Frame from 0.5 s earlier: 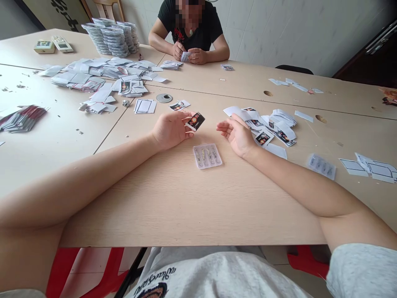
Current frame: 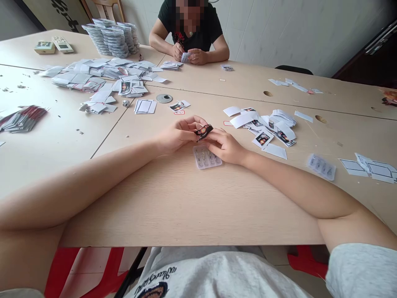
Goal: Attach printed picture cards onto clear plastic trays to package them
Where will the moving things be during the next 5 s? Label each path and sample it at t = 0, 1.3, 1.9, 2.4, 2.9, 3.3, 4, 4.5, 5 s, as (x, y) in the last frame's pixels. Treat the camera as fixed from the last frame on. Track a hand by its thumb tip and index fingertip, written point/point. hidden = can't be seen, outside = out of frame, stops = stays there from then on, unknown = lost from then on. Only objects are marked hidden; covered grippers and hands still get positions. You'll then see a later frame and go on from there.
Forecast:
black printed picture card: (203, 132) (212, 136) (226, 114) (228, 114) (233, 113) (226, 115) stops
clear plastic tray with hinged lid: (207, 156) (207, 156) (209, 155) (212, 144) (207, 135) (206, 131) (206, 133) (208, 133) (201, 139)
left hand: (201, 140)/(205, 127) (209, 139)/(202, 127) (212, 169)/(208, 145) (205, 155)/(218, 122) (203, 145)/(207, 132) (198, 140)/(202, 137) (195, 139)/(194, 142) (195, 138)/(195, 142) (193, 125)/(200, 123)
right hand: (209, 145)/(199, 142) (209, 147)/(203, 150) (216, 129)/(213, 122) (217, 126)/(215, 116) (215, 126)/(221, 116) (209, 136)/(214, 120) (206, 138)/(213, 121) (206, 138)/(215, 120) (208, 148)/(209, 125)

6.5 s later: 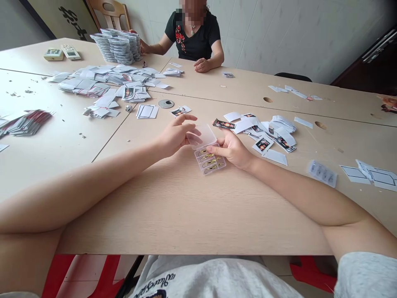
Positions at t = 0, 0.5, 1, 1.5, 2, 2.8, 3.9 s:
clear plastic tray with hinged lid: (209, 157) (209, 153) (205, 148) stops
left hand: (196, 127)/(197, 122) (212, 142)/(203, 126) (209, 146)/(200, 126) (211, 145)/(201, 126) (212, 144)/(205, 130) (212, 144)/(206, 135) (216, 144)/(213, 138)
right hand: (208, 149)/(210, 125) (211, 139)/(217, 122) (210, 142)/(213, 123) stops

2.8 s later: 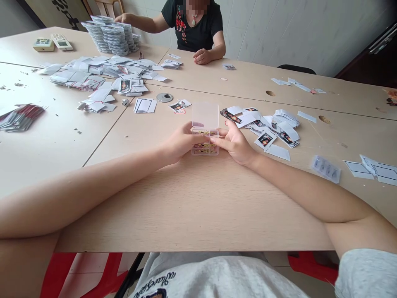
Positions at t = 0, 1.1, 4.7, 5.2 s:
left hand: (213, 138)/(206, 129) (217, 139)/(214, 133) (209, 133)/(208, 126) (209, 135)/(209, 127)

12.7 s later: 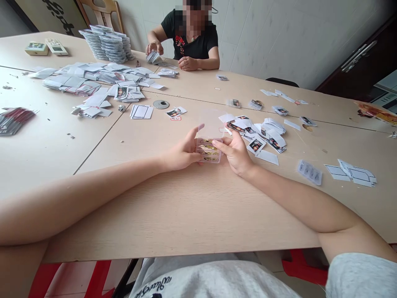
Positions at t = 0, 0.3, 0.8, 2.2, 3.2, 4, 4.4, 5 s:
clear plastic tray with hinged lid: (209, 149) (209, 150) (209, 151) (209, 147) (207, 143) (206, 141) (208, 139) (206, 138)
left hand: (207, 157)/(206, 125) (207, 159)/(207, 126) (208, 159)/(207, 126) (207, 155)/(205, 124) (204, 150)/(202, 124) (204, 149)/(201, 121) (205, 149)/(208, 127) (204, 143)/(204, 128)

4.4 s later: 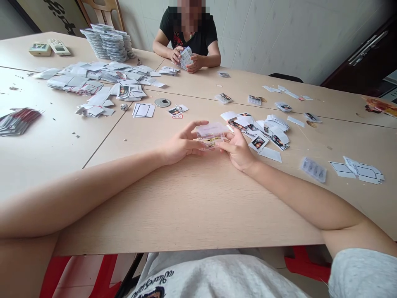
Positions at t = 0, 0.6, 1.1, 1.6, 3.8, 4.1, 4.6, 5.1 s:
black printed picture card: (238, 126) (239, 126) (236, 125) (237, 125) hidden (214, 139) stops
clear plastic tray with hinged lid: (210, 137) (208, 135) (207, 134) (209, 135) (207, 175) stops
right hand: (217, 143)/(225, 123) (218, 142)/(226, 125) (216, 141)/(224, 125) (213, 146)/(223, 122) (208, 165)/(210, 163) stops

